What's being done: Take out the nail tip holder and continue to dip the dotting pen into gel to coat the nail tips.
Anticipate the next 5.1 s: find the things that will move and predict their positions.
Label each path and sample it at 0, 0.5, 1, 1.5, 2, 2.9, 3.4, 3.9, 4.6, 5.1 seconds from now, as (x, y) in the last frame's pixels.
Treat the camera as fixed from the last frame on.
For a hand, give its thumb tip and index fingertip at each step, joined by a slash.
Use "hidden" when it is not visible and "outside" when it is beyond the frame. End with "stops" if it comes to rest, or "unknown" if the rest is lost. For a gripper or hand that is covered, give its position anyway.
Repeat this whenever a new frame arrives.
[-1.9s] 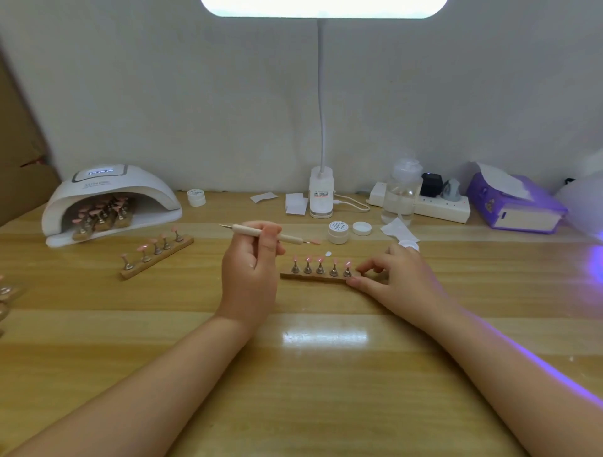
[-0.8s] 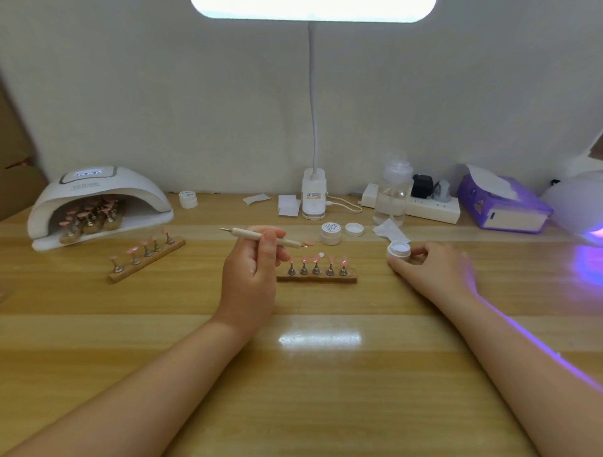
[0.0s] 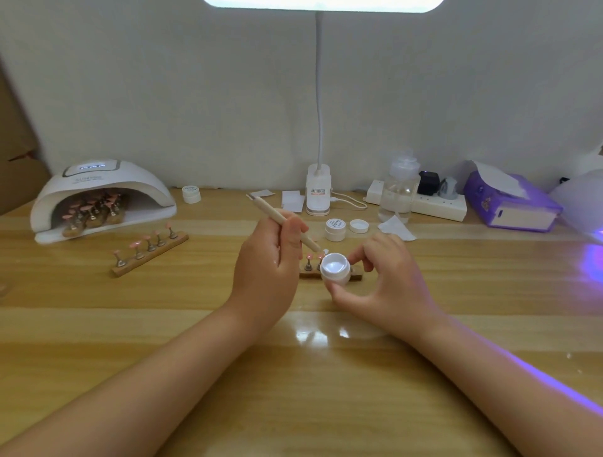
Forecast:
cream double-ended dotting pen: (286, 224) (303, 236) (303, 236) (302, 235) (273, 218) (278, 225) (270, 226) (271, 237) (273, 242) (274, 242)
small open white gel jar: (335, 269) (333, 271) (333, 271) (333, 272) (332, 271) (336, 267) (385, 231) (393, 250) stops
left hand: (292, 215)/(306, 229) (314, 231)/(317, 236) (311, 232)/(317, 238) (311, 228)/(322, 241) (273, 202)/(292, 220) (279, 211)/(296, 221) (274, 217)/(288, 220) (277, 231)/(291, 229) (278, 235)/(290, 240) (280, 233)/(291, 240)
right hand: (329, 283)/(352, 269) (329, 285)/(347, 271) (330, 284)/(348, 271) (330, 286)/(348, 270) (327, 284)/(346, 270) (331, 282)/(352, 269) (373, 239)/(395, 237) (386, 249)/(396, 258) (348, 264)/(360, 267) (342, 260)/(340, 269)

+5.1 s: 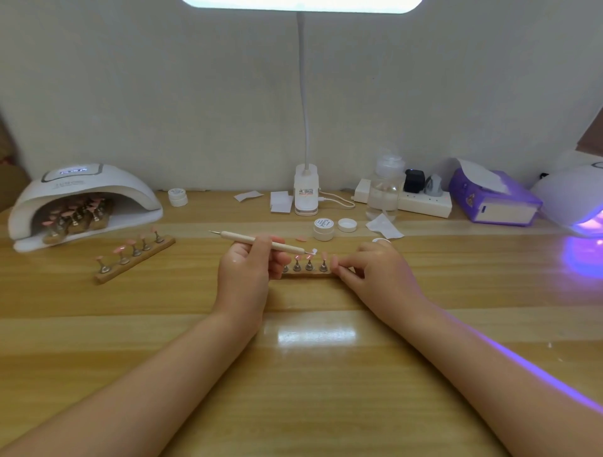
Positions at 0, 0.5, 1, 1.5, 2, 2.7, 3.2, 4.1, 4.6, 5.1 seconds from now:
cream double-ended dotting pen: (262, 243) (262, 238) (277, 254) (283, 253) (277, 251) (284, 254) (285, 254) (286, 255) (276, 252) (274, 252)
metal holder with pink nail tip: (335, 264) (337, 253) (331, 261) (330, 260) (330, 260) (330, 261) (329, 262) (330, 262) (331, 258) (340, 248)
left hand: (267, 234)/(279, 241) (277, 230)/(283, 238) (304, 243)/(307, 248) (306, 245)/(310, 250) (302, 242)/(307, 247) (309, 247)/(312, 252) (310, 247)/(313, 251) (310, 248)/(314, 252) (302, 239)/(303, 235) (299, 240)/(301, 234)
right hand: (330, 259)/(329, 268) (338, 258)/(331, 256) (332, 267)/(325, 265) (330, 266)/(325, 263) (331, 266)/(325, 264) (331, 266)/(324, 264) (330, 265)/(324, 262) (330, 265)/(326, 263) (331, 261)/(326, 261) (339, 249)/(335, 245)

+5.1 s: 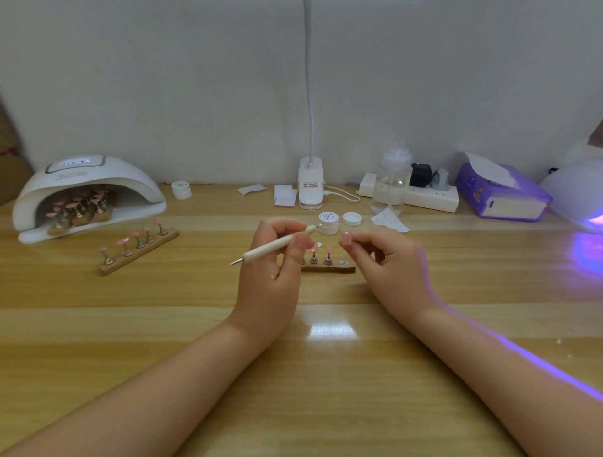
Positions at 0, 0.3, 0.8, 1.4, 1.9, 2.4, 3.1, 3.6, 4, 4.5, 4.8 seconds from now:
cream double-ended dotting pen: (279, 244) (281, 245) (280, 243) (281, 243) (283, 229) (293, 232) (270, 208) (261, 206) (266, 220) (266, 209) (266, 220)
small open white gel jar: (387, 240) (387, 240) (387, 240) (385, 242) (332, 239) (330, 246) (330, 247) (328, 246) (326, 246) (345, 227) (385, 225)
metal holder with pink nail tip: (347, 240) (342, 255) stops
left hand: (305, 232)/(306, 226) (308, 231)/(309, 228) (307, 231)/(308, 228) (305, 234)/(310, 230) (307, 218)/(313, 230) (315, 227)/(318, 241) (294, 192)/(298, 217) (278, 185)/(287, 216) (279, 197)/(287, 226) (286, 198)/(295, 197) (286, 213)/(295, 211)
right hand: (345, 243)/(340, 238) (338, 255)/(337, 257) (367, 241)/(380, 228) (376, 244)/(390, 249) (325, 253)/(343, 233) (322, 262)/(339, 242) (323, 261)/(341, 243) (320, 259)/(340, 243) (313, 260)/(338, 244) (330, 238)/(355, 230) (373, 233)/(389, 226)

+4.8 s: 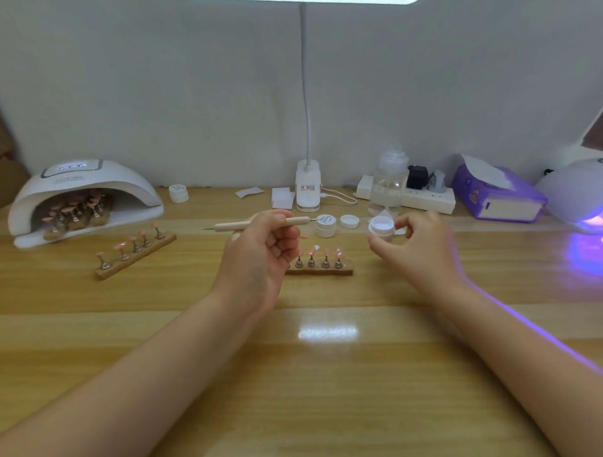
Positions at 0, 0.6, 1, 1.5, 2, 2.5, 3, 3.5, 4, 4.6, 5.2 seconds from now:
cream double-ended dotting pen: (263, 224) (261, 241) (263, 244) (264, 246) (281, 253) (292, 256) (292, 256) (293, 255) (293, 255) (293, 255) (286, 253)
small open white gel jar: (382, 228) (389, 242) stops
left hand: (283, 216)/(292, 215) (280, 235)/(287, 232) (282, 238)/(287, 236) (283, 240)/(290, 241) (306, 238)/(320, 240) (318, 243)/(330, 245) (315, 243)/(330, 246) (317, 245)/(331, 246) (318, 244)/(331, 246) (316, 245)/(330, 247) (310, 239)/(323, 242)
right hand: (370, 235)/(386, 229) (381, 238)/(397, 219) (342, 260)/(347, 257) (334, 257)/(334, 262) (334, 251)/(332, 253) stops

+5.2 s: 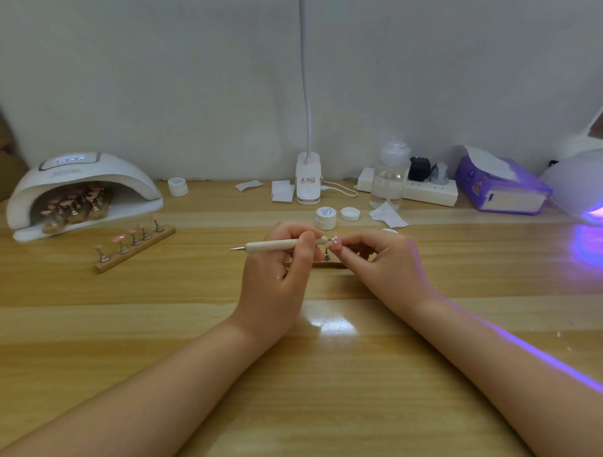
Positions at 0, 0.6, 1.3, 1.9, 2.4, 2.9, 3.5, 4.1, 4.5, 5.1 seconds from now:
left hand: (309, 229)/(323, 233) (314, 229)/(325, 226) (303, 223)/(315, 216) (315, 234)/(327, 232) (313, 232)/(323, 232) (317, 237)/(329, 236) stops

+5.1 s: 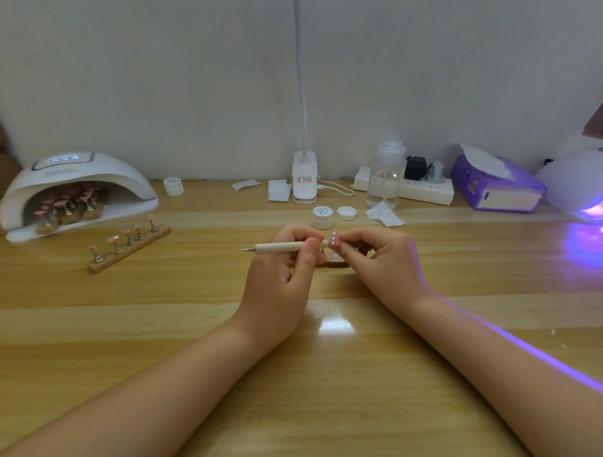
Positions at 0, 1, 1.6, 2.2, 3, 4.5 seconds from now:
cream double-ended dotting pen: (289, 247) (289, 247) (289, 247) (289, 247) (284, 244) (274, 239)
left hand: (314, 235)/(325, 237) (314, 236)/(325, 237) (314, 237)/(325, 238) (313, 236)/(324, 237) (310, 232)/(322, 233) (297, 227)/(306, 224)

